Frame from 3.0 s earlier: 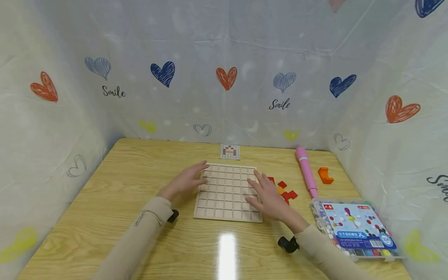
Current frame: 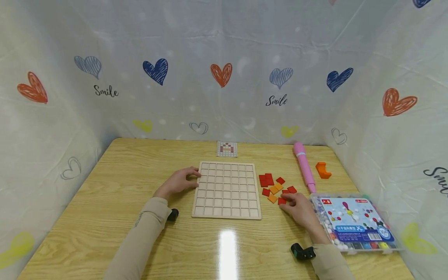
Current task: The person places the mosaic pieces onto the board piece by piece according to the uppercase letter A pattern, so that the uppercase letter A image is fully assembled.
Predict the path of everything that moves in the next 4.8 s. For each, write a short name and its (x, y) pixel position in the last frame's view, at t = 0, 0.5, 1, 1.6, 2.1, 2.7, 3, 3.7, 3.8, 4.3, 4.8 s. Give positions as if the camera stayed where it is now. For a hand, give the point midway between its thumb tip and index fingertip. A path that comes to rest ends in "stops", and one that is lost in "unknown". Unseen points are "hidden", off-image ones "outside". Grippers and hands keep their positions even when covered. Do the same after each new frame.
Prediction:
red square mosaic tile: (282, 201) (283, 201) (279, 197) (246, 175) (231, 166) (227, 166) stops
right hand: (280, 201) (280, 201) (276, 196) (245, 175) (229, 166) (226, 166) (225, 166) (225, 166) (225, 166) (230, 167) (248, 176)

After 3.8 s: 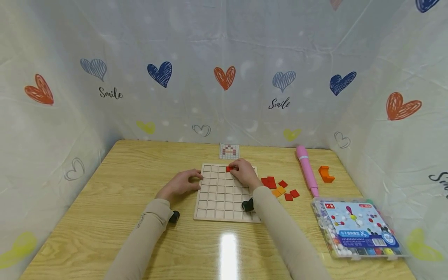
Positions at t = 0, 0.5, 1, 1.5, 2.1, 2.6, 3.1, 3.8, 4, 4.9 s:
right hand: (228, 169) (232, 169) (251, 179) (270, 190) (286, 197) (290, 200) (289, 198) (286, 196) (284, 198) (284, 202)

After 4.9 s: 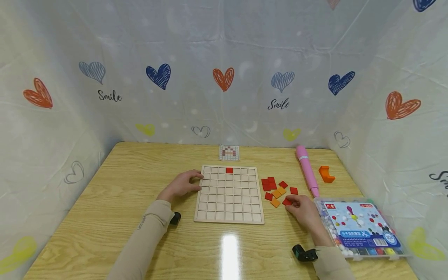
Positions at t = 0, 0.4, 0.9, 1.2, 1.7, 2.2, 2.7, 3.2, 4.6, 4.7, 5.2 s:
red square mosaic tile: (286, 202) (287, 202) (286, 200) (283, 192) (253, 180) (229, 178) (223, 176) stops
right hand: (285, 203) (286, 203) (286, 200) (282, 192) (251, 180) (227, 178) (221, 175) (220, 175) (266, 187) (275, 189) (295, 199)

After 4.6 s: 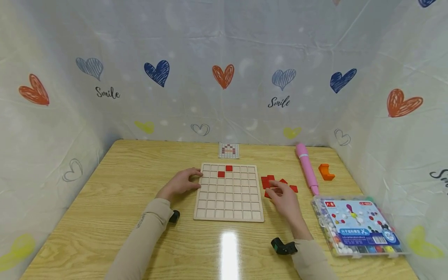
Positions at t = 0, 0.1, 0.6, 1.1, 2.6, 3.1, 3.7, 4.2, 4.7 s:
red square mosaic tile: (294, 188) (294, 188) (294, 188) (294, 188) (290, 192) (289, 194) (287, 188) (272, 180) (252, 176)
right hand: (266, 185) (275, 188) (295, 197) (294, 191) (289, 192) (288, 194) (285, 187) (271, 181) (252, 176)

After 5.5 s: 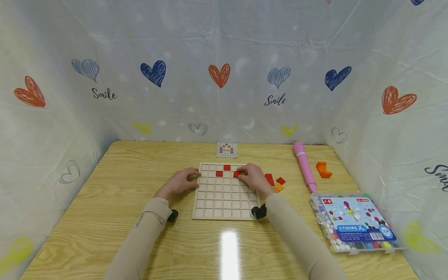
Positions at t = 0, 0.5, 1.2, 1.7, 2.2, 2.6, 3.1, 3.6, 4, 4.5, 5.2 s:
red square mosaic tile: (281, 180) (281, 180) (281, 180) (281, 180) (281, 180) (281, 180) (281, 180) (281, 180) (281, 180) (280, 180) (285, 189)
right hand: (235, 174) (233, 173) (233, 173) (246, 176) (272, 187) (287, 190) (286, 183) (284, 179) (281, 178) (280, 180) (283, 188)

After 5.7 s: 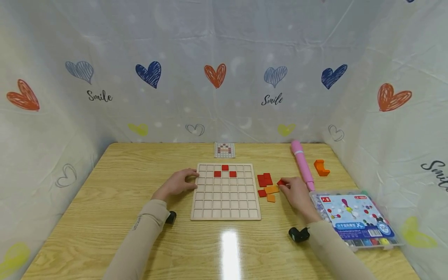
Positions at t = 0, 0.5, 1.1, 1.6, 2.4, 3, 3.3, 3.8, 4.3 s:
red square mosaic tile: (281, 183) (258, 176) (229, 177) (213, 180) (209, 181) stops
right hand: (279, 182) (257, 175) (228, 177) (213, 180) (208, 180) (208, 181) (208, 179) (227, 172) (251, 173)

